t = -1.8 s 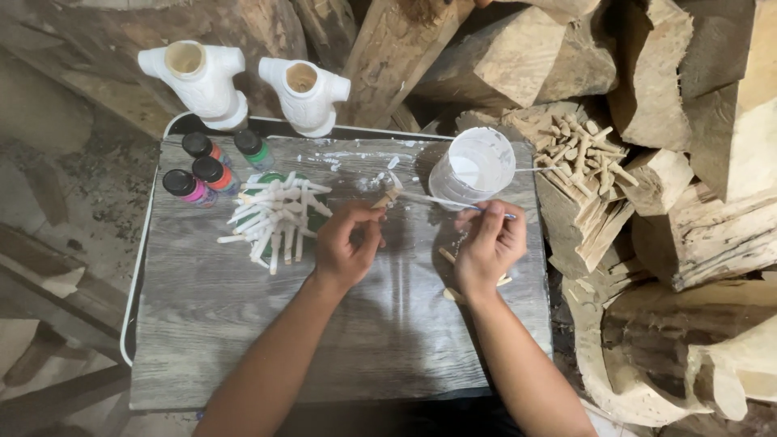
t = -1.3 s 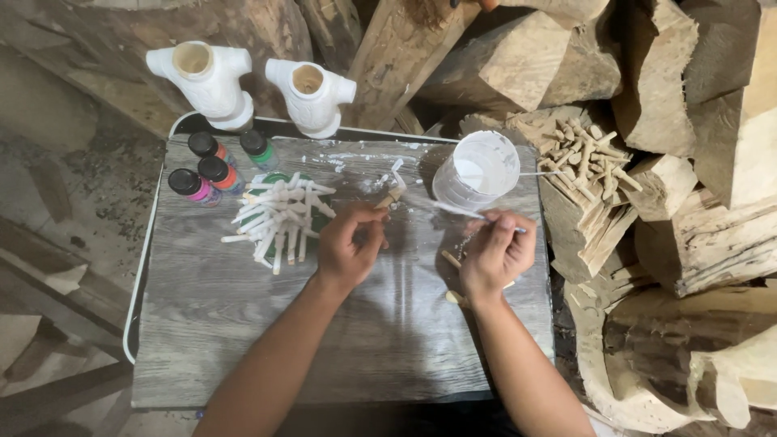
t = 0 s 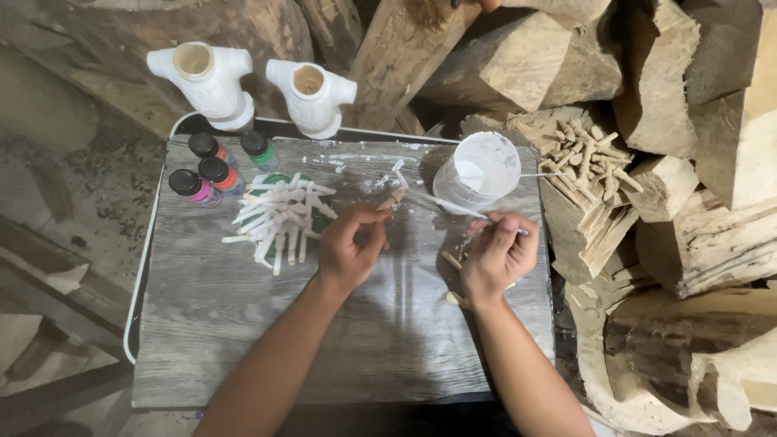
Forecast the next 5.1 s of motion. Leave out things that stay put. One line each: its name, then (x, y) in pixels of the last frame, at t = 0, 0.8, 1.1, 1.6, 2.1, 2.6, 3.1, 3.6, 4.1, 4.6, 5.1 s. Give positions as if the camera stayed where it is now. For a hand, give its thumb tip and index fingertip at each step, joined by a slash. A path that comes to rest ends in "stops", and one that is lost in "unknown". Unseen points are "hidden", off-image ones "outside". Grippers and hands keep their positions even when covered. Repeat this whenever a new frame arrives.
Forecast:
thin paintbrush: (466, 211) (465, 216) (463, 213) (485, 215) (492, 194) (532, 187) (520, 180) (485, 210) (465, 208) (464, 213) (459, 219)
right hand: (517, 222)/(500, 222) (513, 227)/(495, 228) (509, 221)/(491, 223) (545, 239)/(524, 234) (518, 185)/(507, 189) (591, 208)/(572, 203) (549, 190)/(536, 187) (546, 225)/(523, 221) (516, 216)/(501, 216) (508, 216)/(492, 219) (501, 228)/(486, 229)

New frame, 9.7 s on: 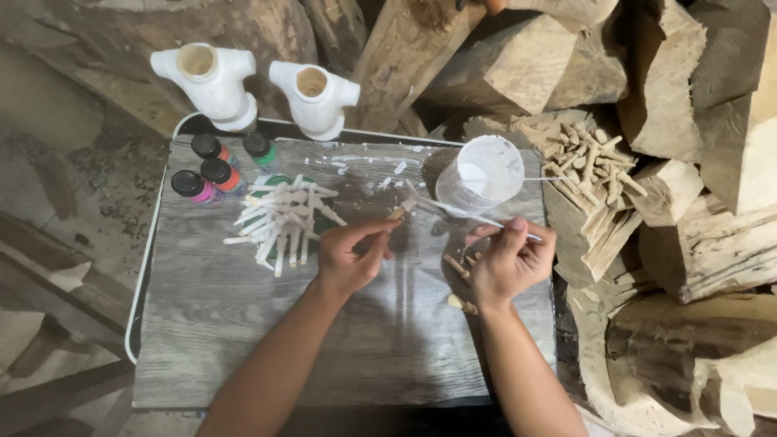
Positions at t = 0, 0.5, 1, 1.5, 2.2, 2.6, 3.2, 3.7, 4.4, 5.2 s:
thin paintbrush: (476, 218) (466, 217) (461, 222) (463, 225) (492, 217) (483, 218) (489, 214) (481, 220) stops
left hand: (384, 233)/(396, 225) (393, 232)/(406, 228) (392, 234)/(405, 232) (395, 234)/(409, 231) (372, 221)/(379, 208) (369, 221)/(380, 212) (369, 221)/(380, 214) (366, 221)/(379, 214) (367, 223)/(378, 216) (373, 220)/(378, 210)
right hand: (523, 223)/(510, 228) (502, 227)/(494, 230) (490, 239)/(483, 236) (486, 243)/(482, 239) (561, 226)/(538, 226) (536, 215)/(519, 221) (552, 213)/(533, 217) (543, 215)/(526, 220) (543, 212)/(527, 217) (548, 232)/(529, 231)

